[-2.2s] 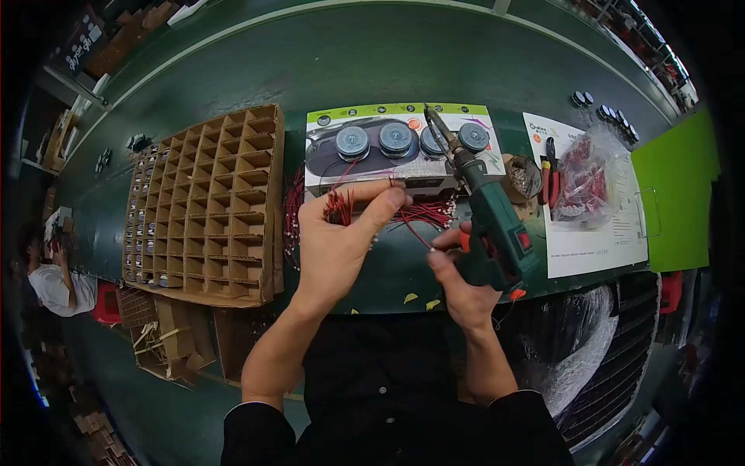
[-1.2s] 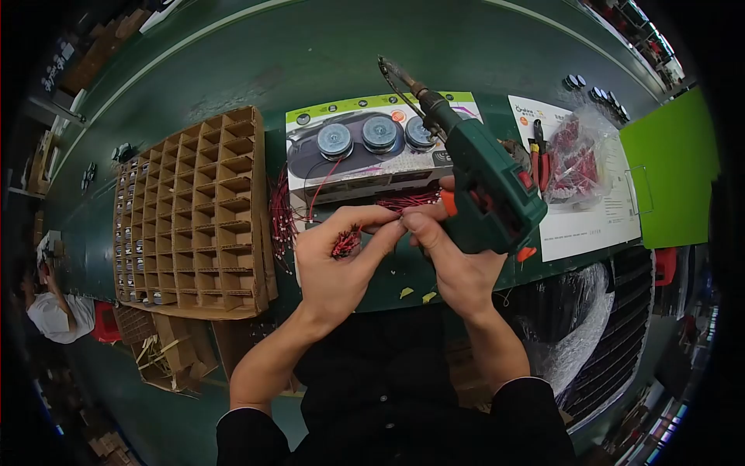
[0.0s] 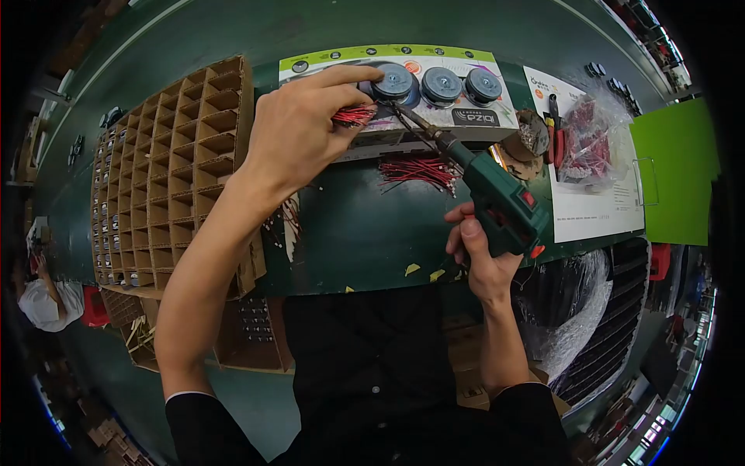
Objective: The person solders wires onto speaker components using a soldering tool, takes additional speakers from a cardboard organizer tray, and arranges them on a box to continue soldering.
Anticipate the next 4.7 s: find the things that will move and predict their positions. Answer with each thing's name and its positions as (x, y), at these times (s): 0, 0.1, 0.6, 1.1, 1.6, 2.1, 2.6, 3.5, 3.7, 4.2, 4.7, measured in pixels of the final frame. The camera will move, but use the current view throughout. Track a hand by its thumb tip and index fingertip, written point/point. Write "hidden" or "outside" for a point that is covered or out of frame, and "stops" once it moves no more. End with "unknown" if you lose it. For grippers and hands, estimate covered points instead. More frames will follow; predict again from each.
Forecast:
green soldering gun: (498, 196) (502, 192) (498, 196) (516, 213) (517, 189) (517, 183) (520, 180) (511, 215) (538, 226) (551, 227) (557, 168)
bundle of red and black wires: (353, 115) (352, 116) (360, 115) (358, 117) (346, 106) (376, 107) (378, 108) (365, 203) (340, 194) (383, 171) (432, 231)
red and black wire lead with white plug: hidden hidden hidden hidden hidden hidden hidden hidden (439, 236) (459, 206) (476, 193)
left hand: (363, 110)/(359, 103) (363, 113)/(366, 101) (366, 112)/(369, 101) (360, 114)/(370, 103) (386, 109)/(376, 97) (393, 110)/(386, 99) (394, 108)/(384, 99) (324, 137)/(405, 150) (301, 128)/(366, 135) (452, 157)/(449, 155) (462, 213)/(471, 192)
right hand: (464, 221)/(462, 205) (468, 216)/(466, 201) (461, 220)/(464, 211) (489, 243)/(479, 210) (497, 208)/(484, 199) (490, 206)/(483, 201) (493, 205)/(484, 201) (428, 244)/(437, 232) (449, 253)/(492, 213) (484, 238)/(515, 207) (483, 202)/(488, 181)

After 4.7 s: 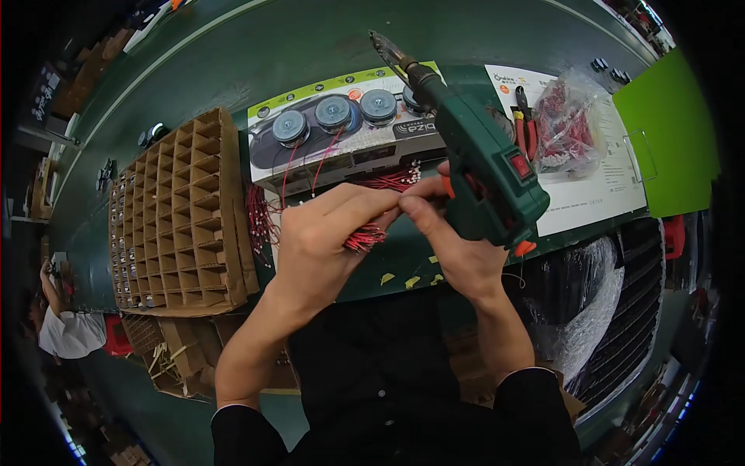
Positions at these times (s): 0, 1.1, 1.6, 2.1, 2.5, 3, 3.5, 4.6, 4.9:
green soldering gun: (483, 157) (474, 204) (475, 198) (499, 198) (499, 191) (497, 188) (499, 185) (531, 205) (469, 206)
bundle of red and black wires: (363, 238) (348, 140) (350, 138) (325, 133) (363, 132) (363, 125) (363, 123) (366, 124) (364, 220)
red and black wire lead with white plug: (400, 198) hidden hidden hidden hidden hidden hidden hidden (391, 145)
left hand: (393, 218)/(394, 198) (354, 135)/(356, 126) (358, 135)/(357, 127) (358, 125)/(357, 110) (378, 130)/(366, 120) (380, 129)/(369, 123) (382, 130)/(368, 123) (382, 129)/(368, 121) (331, 163)/(391, 154)
right hand: (407, 205)/(412, 185) (439, 228)/(440, 220) (444, 226)/(446, 219) (471, 219)/(464, 211) (471, 212)/(466, 205) (468, 215)/(468, 208) (469, 210)/(468, 210) (507, 232)/(490, 206) (400, 252)/(437, 201)

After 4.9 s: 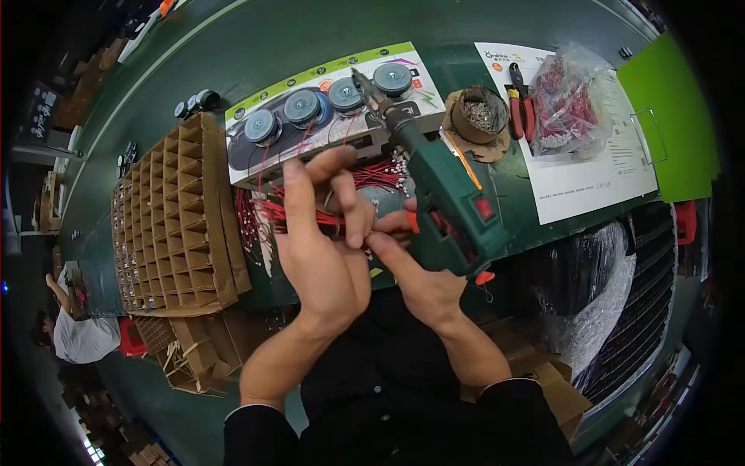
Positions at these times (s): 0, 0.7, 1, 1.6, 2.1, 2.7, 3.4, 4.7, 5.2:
green soldering gun: (448, 196) (529, 207) (523, 186) (500, 144) (535, 150) (546, 179) (514, 168) (506, 181) (532, 170)
bundle of red and black wires: (320, 220) (343, 188) (350, 181) (371, 233) (391, 236) (394, 119) (372, 105) (376, 99) (369, 99)
red and black wire lead with white plug: hidden (421, 183) (418, 207) (425, 207) (433, 181) hidden hidden hidden hidden
left hand: (280, 164)/(348, 146) (396, 167)/(393, 151) (394, 174)/(396, 161) (416, 228)/(418, 202) (427, 205)/(423, 186) (383, 122)/(387, 88) (383, 108)/(381, 91) (389, 102)/(383, 90) (390, 98)/(385, 85)
right hand: (373, 249)/(413, 192) (452, 221)/(491, 196) (456, 214)/(486, 176) (442, 204)/(449, 163) (456, 184)/(461, 168) (513, 198)/(508, 187) (485, 188)/(483, 173) (474, 204)/(480, 190) (503, 190)/(493, 184)

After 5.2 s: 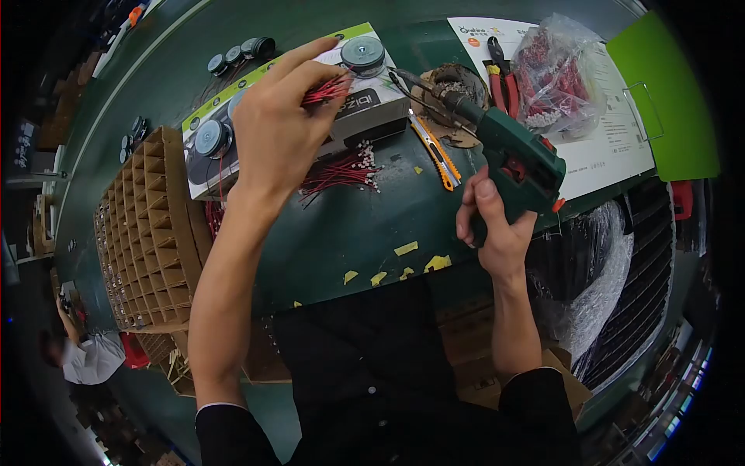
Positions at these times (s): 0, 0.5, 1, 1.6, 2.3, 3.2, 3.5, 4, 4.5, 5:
green soldering gun: (517, 155) (509, 141) (507, 141) (544, 150) (527, 159) (510, 167) stops
bundle of red and black wires: (327, 90) (343, 87) (347, 84) (345, 86) (293, 213) (313, 216) stops
small round silver speaker: (239, 106) (239, 106) (239, 106) (239, 106) (239, 106) (280, 52) (328, 17) stops
small round silver speaker: (293, 86) (293, 86) (293, 86) (293, 86) (293, 86) outside outside stops
small round silver speaker: hidden hidden hidden hidden hidden hidden hidden hidden (123, 279) (125, 294)
small round silver speaker: hidden hidden hidden hidden hidden (109, 214) (109, 214) (111, 209) (110, 208) (81, 216)
red and black wire lead with white plug: (246, 164) (246, 164) (246, 164) (246, 164) (246, 164) (277, 88) (320, 41) stops
red and black wire lead with white plug: (300, 142) (300, 142) (300, 142) (300, 142) (300, 142) (328, 27) (369, 3) stops
left hand: (344, 88)/(337, 74) (366, 85)/(350, 76) (367, 84)/(355, 73) (367, 87)/(355, 74) (365, 239)/(347, 202) (230, 54)/(228, 41) (167, 65)/(172, 52) (106, 242)/(108, 250) (88, 251)/(93, 252) (120, 295)/(124, 301)
right hand: (482, 183)/(472, 174) (481, 169)/(472, 175) (478, 171)/(474, 178) (522, 172)/(504, 156) (523, 154)/(526, 150) outside outside (112, 204)/(111, 208) (112, 204)/(113, 201) (71, 209)/(78, 208)

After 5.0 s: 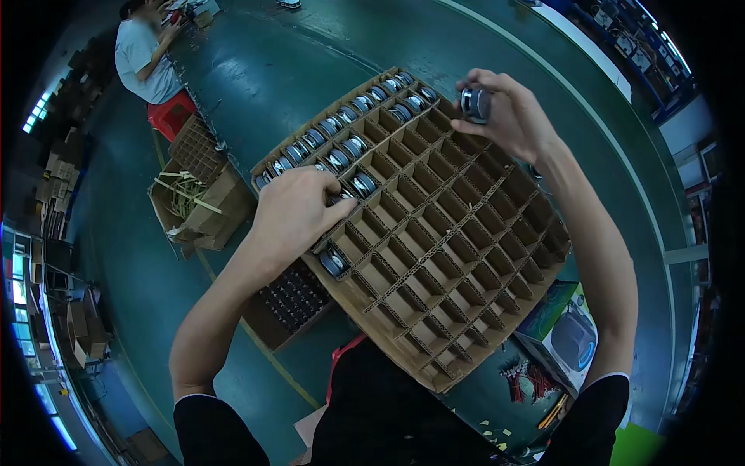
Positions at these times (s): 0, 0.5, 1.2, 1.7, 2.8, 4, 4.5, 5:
green soldering gun: (557, 442) (557, 442) (557, 442) (557, 442) (557, 442) (567, 449) (550, 449) (539, 448)
bundle of red and black wires: (513, 383) (513, 383) (513, 383) (513, 383) (513, 383) (529, 389) (525, 418) (535, 407)
small round silver speaker: (340, 196) (289, 177) (590, 349) (592, 358) (595, 374) (590, 362) stops
small round silver speaker: (363, 183) (363, 184) (602, 386) (597, 375) stops
small round silver speaker: (474, 104) hidden hidden (605, 390) stops
left hand: (349, 202)/(330, 198) (306, 168)/(288, 163) (585, 354)/(598, 344) (555, 379)/(615, 340) (590, 391)/(616, 369) (530, 415)/(542, 402) (561, 421)/(561, 424) (568, 411)/(558, 427)
right hand: (480, 76)/(469, 81) (373, 192)/(362, 176) (598, 394)/(611, 382) (591, 392)/(613, 370) (596, 397)/(613, 381) (552, 455)/(555, 451) (524, 444)/(549, 438) (522, 433)/(545, 438)

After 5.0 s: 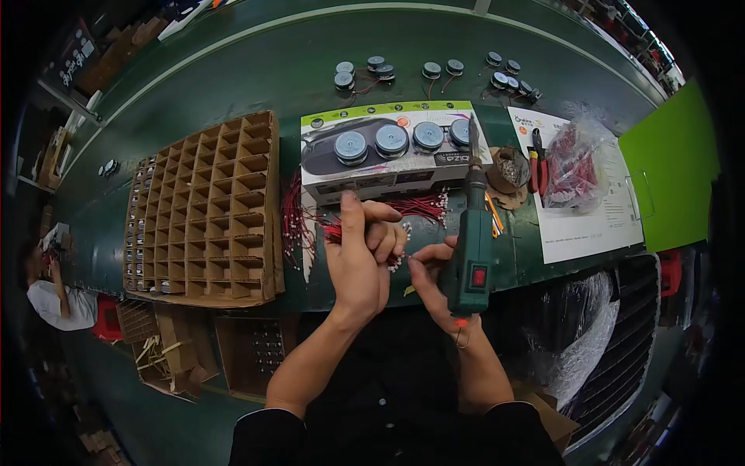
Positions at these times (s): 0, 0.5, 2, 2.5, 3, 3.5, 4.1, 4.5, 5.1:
green soldering gun: (470, 256) (517, 234) (443, 223) (429, 234) (436, 233) (462, 223) (456, 218) (459, 211) (461, 208)
bundle of red and black wires: (342, 233) (351, 227) (320, 171) (326, 169) (327, 169) (328, 169) (330, 166) (335, 166) (335, 168)
red and black wire lead with white plug: (406, 259) (423, 230) (339, 161) (342, 159) (342, 159) (342, 159) (353, 159) stops
left hand: (343, 197)/(392, 218) (399, 199)/(403, 194) (328, 167)/(325, 164) (333, 163)/(330, 160) unknown
right hand: (411, 265)/(446, 241) (438, 259)/(480, 221) (413, 244)/(415, 229) (399, 252)/(405, 242) (400, 258)/(409, 242) (433, 245)/(430, 235) (427, 237)/(425, 234) (432, 231)/(433, 234) (435, 232)/(432, 239)

